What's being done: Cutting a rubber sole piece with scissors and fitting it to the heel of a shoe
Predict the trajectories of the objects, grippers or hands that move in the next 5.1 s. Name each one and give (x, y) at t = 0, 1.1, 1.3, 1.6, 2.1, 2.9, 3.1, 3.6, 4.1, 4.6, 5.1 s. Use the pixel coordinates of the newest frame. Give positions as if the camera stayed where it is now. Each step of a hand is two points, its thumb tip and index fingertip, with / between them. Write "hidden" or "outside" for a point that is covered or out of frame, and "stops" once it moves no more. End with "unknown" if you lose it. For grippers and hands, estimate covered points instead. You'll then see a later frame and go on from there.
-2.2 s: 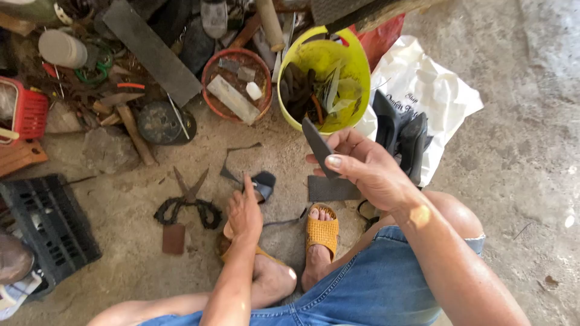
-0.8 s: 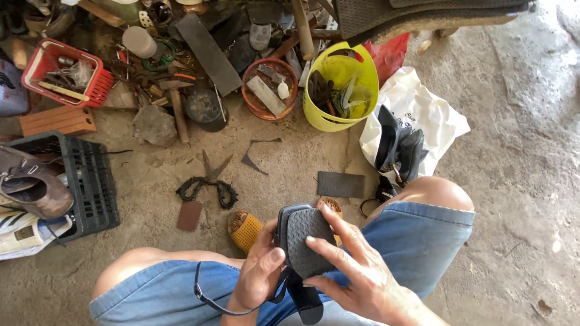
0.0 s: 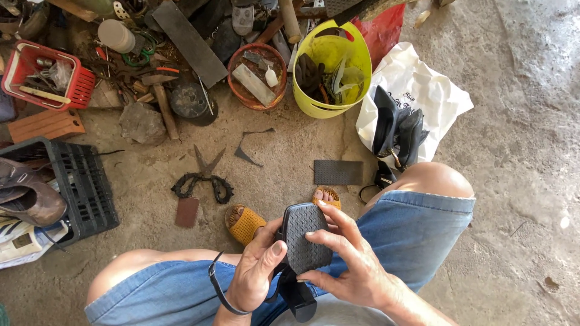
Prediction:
black block-heeled sandal: (295, 276) (298, 280) (302, 287) (300, 282) (289, 265) (300, 270) (302, 277) (308, 266) (307, 285) (303, 280) (314, 297)
cut black rubber sole piece: (308, 239) (306, 248) (307, 256) (302, 243) (264, 221) (290, 228) (289, 231) (277, 238) (289, 239) (290, 234) (302, 241)
left hand: (281, 244)/(296, 217) (280, 257)/(298, 234) (282, 265)/(303, 232) (272, 255)/(282, 227) (260, 236)/(280, 210) (288, 247)/(275, 216) (285, 247)/(275, 211) (273, 253)/(280, 220) (279, 257)/(276, 216) (278, 247)/(289, 221) (289, 256)/(293, 219)
right hand: (303, 280)/(310, 235) (310, 278)/(310, 249) (311, 285)/(312, 260) (308, 273)/(305, 244) (307, 275)/(301, 213) (305, 263)/(312, 213) (302, 268)/(309, 215) (304, 281)/(308, 223) (312, 283)/(312, 219) (315, 282)/(313, 209) (320, 282)/(316, 212)

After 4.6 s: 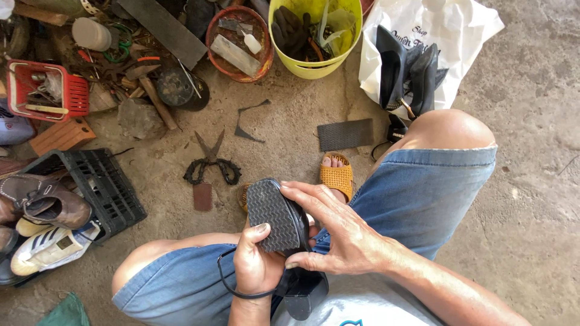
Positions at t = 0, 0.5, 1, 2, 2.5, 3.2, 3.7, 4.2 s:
black block-heeled sandal: (297, 258) (305, 275) (301, 246) (305, 246) (307, 253) (305, 267) (321, 247) (321, 251)
cut black rubber sole piece: (273, 216) (283, 223) (274, 243) (272, 215) (272, 234) (290, 232) (309, 204) (307, 206)
left hand: (267, 228)/(279, 199) (275, 238)/(280, 198) (273, 260)/(281, 212) (266, 228)/(272, 202) (272, 251)/(268, 207) (303, 257)/(280, 217) (287, 217)/(302, 186) (296, 216)/(303, 200)
right hand: (292, 266)/(285, 190) (297, 267)/(287, 193) (307, 286)/(293, 215) (309, 248)/(299, 198) (315, 262)/(304, 214) (315, 265)/(301, 237) (322, 228)/(302, 191) (318, 229)/(298, 197)

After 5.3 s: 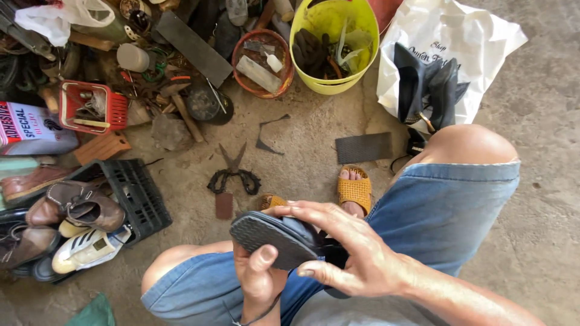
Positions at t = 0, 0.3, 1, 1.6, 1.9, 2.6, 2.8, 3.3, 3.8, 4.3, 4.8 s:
black block-heeled sandal: (313, 245) (308, 246) (296, 249) (310, 254) (311, 254) (309, 254) (305, 255) (295, 239) (310, 230) (360, 231) (396, 256)
cut black rubber sole piece: (270, 243) (264, 240) (282, 240) (295, 237) (295, 237) (266, 235) (265, 241) (299, 252) hidden hidden hidden
left hand: (272, 248)/(270, 214) (262, 246)/(262, 216) (298, 250)/(281, 227) (302, 251)/(295, 219) (301, 252)/(293, 218) (256, 235)/(257, 209) (256, 242)/(256, 215) (298, 262)/(293, 241) (325, 316)/(334, 297) (349, 301)/(346, 295) (335, 296)/(337, 273)
right hand: (304, 275)/(294, 211) (298, 262)/(289, 212) (313, 260)/(302, 241) (308, 268)/(311, 235) (307, 270)/(311, 237) (311, 275)/(299, 236) (304, 275)/(302, 242) (318, 261)/(322, 213) (374, 246)/(340, 262) (385, 265)/(340, 239) (350, 276)/(359, 259)

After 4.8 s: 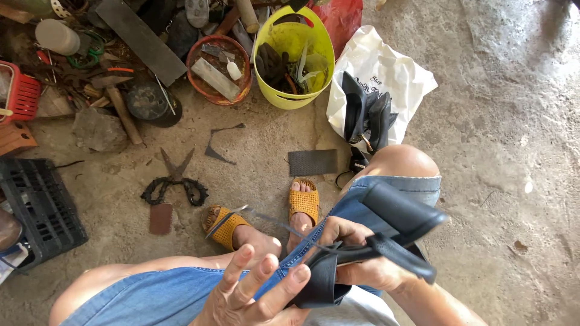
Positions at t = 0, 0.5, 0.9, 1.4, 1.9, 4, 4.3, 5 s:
black block-heeled sandal: (362, 254) (366, 255) (389, 210) (355, 172) (409, 124) (359, 237) (362, 244) (369, 247)
thin white pen refill: hidden hidden hidden hidden hidden hidden (276, 261) (317, 243)
left hand: (304, 300)/(308, 276) (297, 278)/(311, 279) (218, 269)/(203, 232) (115, 205)/(103, 185) (116, 155)/(123, 149) unknown
right hand: (325, 275)/(330, 260) (320, 266)/(308, 253) (349, 219)/(341, 201) (324, 188)/(319, 173) (405, 147)/(378, 102) (322, 230)/(306, 208) (322, 235)/(307, 212) (322, 245)/(305, 217)

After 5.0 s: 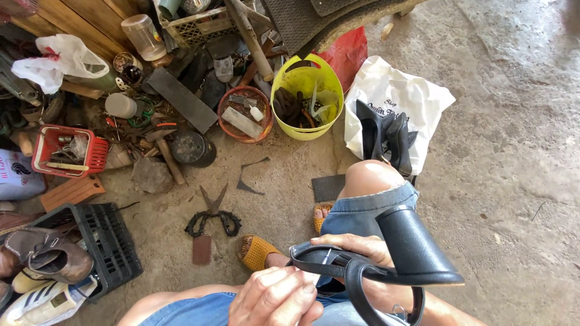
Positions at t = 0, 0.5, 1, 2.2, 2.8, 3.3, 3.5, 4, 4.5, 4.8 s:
black block-heeled sandal: (373, 270) (371, 271) (376, 270) (395, 237) (453, 215) (438, 212) (440, 219) (443, 222) (445, 216) (451, 217)
thin white pen refill: (322, 267) (312, 264) (324, 264) (299, 269) (335, 242) (377, 193) (388, 182) (366, 183) (350, 194) (349, 196)
left hand: (320, 309)/(312, 288) (314, 302)/(307, 285) (325, 301)/(316, 282) (307, 292)/(302, 279) (335, 256)/(337, 246) (378, 204)/(378, 196) (387, 191)/(386, 187) (365, 189)/(367, 187) (348, 206)/(351, 200) (349, 210)/(351, 204)
right hand: (329, 270)/(314, 244) (329, 267)/(315, 242) (332, 269)/(318, 243) (345, 252)/(332, 234) (408, 224)/(406, 213) (390, 214)/(385, 200) (388, 219)/(383, 202) (391, 221)/(386, 206) (399, 220)/(394, 205) (401, 220)/(397, 203)

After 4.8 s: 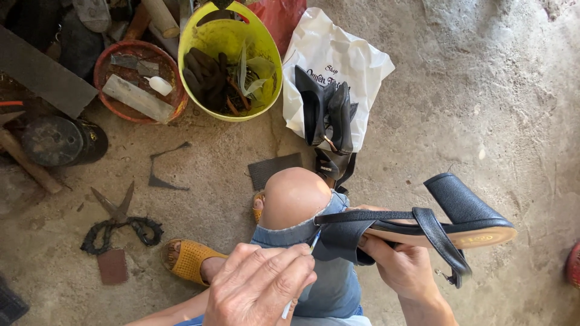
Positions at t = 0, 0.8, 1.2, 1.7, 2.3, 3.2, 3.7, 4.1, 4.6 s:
black block-heeled sandal: (412, 234) (401, 225) (398, 265) (400, 266) (405, 233) (396, 213) (199, 264) (163, 255) outside
thin white pen refill: (310, 248) (301, 266) (332, 264) (330, 250) (308, 258) hidden hidden hidden hidden
left hand: (312, 274)/(312, 258) (304, 302)/(300, 281) (323, 305)/(325, 280) (326, 285)/(325, 266) (314, 287)/(307, 272) outside/(256, 313) outside (155, 300)/(138, 304) outside
right hand: (359, 236)/(354, 216) (361, 234)/(350, 215) (358, 254)/(347, 227) (351, 252)/(346, 227) (356, 235)/(349, 214) (370, 238)/(364, 223) (214, 305)/(193, 305) (175, 293)/(196, 280) (181, 176)/(145, 196)

